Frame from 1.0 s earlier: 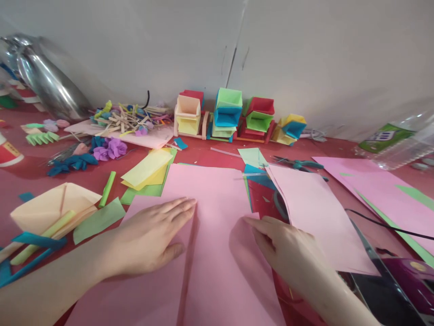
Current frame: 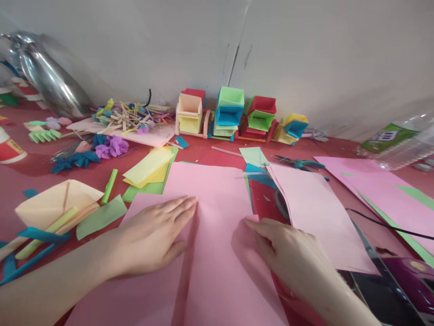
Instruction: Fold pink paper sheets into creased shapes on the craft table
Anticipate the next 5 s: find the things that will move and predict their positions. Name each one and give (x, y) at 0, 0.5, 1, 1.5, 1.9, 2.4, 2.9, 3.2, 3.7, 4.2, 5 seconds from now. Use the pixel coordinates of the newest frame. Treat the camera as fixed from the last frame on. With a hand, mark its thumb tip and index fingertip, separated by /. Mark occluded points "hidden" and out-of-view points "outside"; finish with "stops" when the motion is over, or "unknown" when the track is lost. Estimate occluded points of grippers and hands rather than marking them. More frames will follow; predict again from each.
pink paper sheet: (189, 262) (189, 262) (190, 262) (190, 262) (191, 249) (190, 248) (191, 249) (192, 237) (192, 235) (191, 237) (192, 226)
left hand: (188, 241)/(196, 207) (187, 241)/(197, 207) (189, 245)/(196, 205) (189, 246)/(197, 206) (189, 227)/(194, 195) unknown
right hand: (261, 233)/(245, 227) (263, 234)/(245, 228) (264, 232)/(246, 226) (266, 232)/(249, 226) (257, 215)/(246, 202) (262, 220)/(247, 210) (262, 214)/(250, 204) (255, 211)/(248, 196) (257, 217)/(244, 208) (262, 217)/(248, 208) (255, 211)/(247, 197)

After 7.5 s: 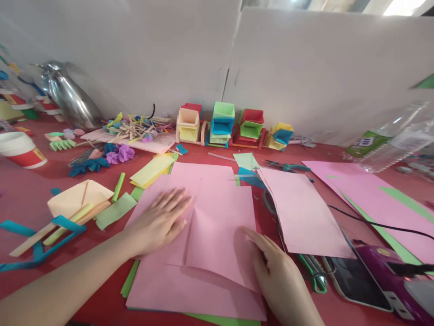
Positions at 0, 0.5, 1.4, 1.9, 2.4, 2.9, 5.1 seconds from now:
pink paper sheet: (193, 224) (191, 224) (194, 222) (195, 222) (196, 222) (196, 223) (185, 196)
right hand: (253, 242)/(241, 230) (254, 242)/(242, 230) (254, 252)/(248, 233) (260, 252)/(249, 236) (257, 255)/(252, 232) (259, 258)/(250, 241) (211, 232)/(205, 211)

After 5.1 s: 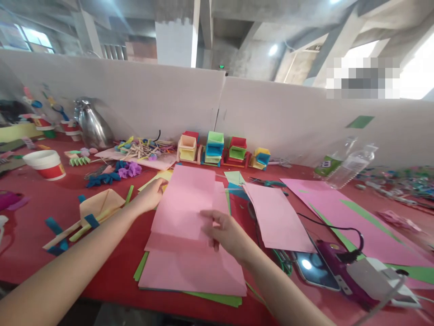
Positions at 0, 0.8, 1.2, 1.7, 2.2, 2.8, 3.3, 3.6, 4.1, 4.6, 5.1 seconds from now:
pink paper sheet: (186, 201) (189, 212) (191, 214) (189, 212) (187, 204) (276, 207) (276, 213) stops
pink paper sheet: (193, 264) (193, 264) (193, 264) (193, 264) (193, 264) (193, 264) (193, 264) (197, 226) (197, 231) (196, 225) (194, 220)
left hand: (171, 189)/(170, 187) (178, 197)/(169, 198) (177, 196)/(167, 205) (177, 194)/(169, 201) (181, 183)/(179, 189) (182, 185)/(181, 188) (179, 191)/(180, 191) (175, 241)/(180, 220) (149, 323)/(178, 243) (160, 241)/(162, 249) (195, 253)/(202, 218)
right hand: (205, 226)/(200, 213) (198, 216)/(200, 204) stops

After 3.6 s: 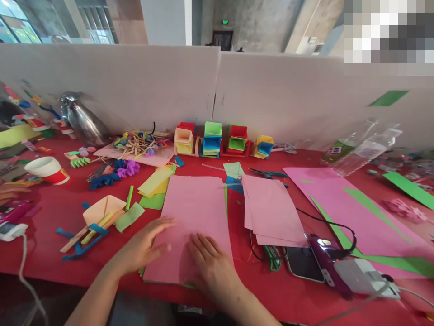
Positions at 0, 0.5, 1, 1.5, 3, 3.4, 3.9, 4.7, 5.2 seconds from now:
pink paper sheet: (193, 226) (192, 223) (187, 216) (186, 205) (190, 202) (190, 201) stops
left hand: (170, 245)/(175, 223) (149, 314)/(174, 245) (156, 245)/(160, 250) (188, 255)/(194, 223) (187, 241)/(191, 216) (187, 242)/(191, 216) unknown
right hand: (185, 281)/(186, 244) (191, 283)/(188, 268) (201, 265)/(204, 262) (218, 208)/(217, 200) stops

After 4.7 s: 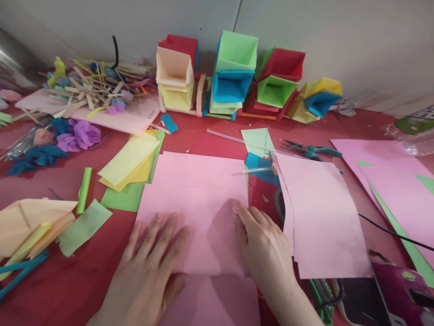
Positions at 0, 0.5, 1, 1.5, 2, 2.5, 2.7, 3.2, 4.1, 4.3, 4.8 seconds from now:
left hand: (180, 267)/(190, 230) (180, 268)/(189, 231) (183, 268)/(190, 230) (187, 273)/(190, 229) (179, 252)/(187, 230) (181, 260)/(187, 230) (184, 263)/(187, 229) (185, 264)/(188, 228) (185, 264)/(186, 229) (182, 262)/(186, 228) (162, 300)/(180, 264)
right hand: (239, 216)/(235, 202) (240, 216)/(234, 201) (240, 216)/(234, 202) (239, 216)/(233, 200) (237, 216)/(232, 201) (239, 218)/(233, 201) (239, 219)/(233, 201) (224, 242)/(218, 222) (235, 319)/(224, 285) (196, 316)/(190, 277) (197, 312)/(189, 277)

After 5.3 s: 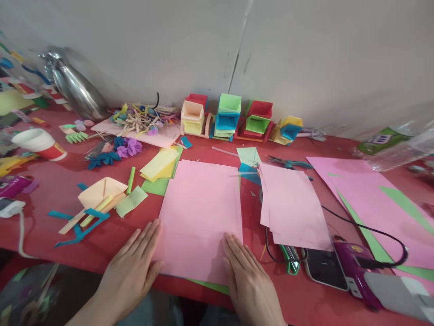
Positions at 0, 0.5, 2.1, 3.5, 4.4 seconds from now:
pink paper sheet: (200, 207) (203, 208) (189, 172) (210, 172) (210, 172)
left hand: (162, 262)/(164, 229) (203, 194)/(199, 174) (174, 160)/(192, 162) (208, 158)/(206, 165) (204, 156)/(204, 163)
right hand: (229, 260)/(222, 239) (208, 198)/(215, 181) (209, 179)/(206, 184) (224, 159)/(221, 164) (227, 151)/(224, 159)

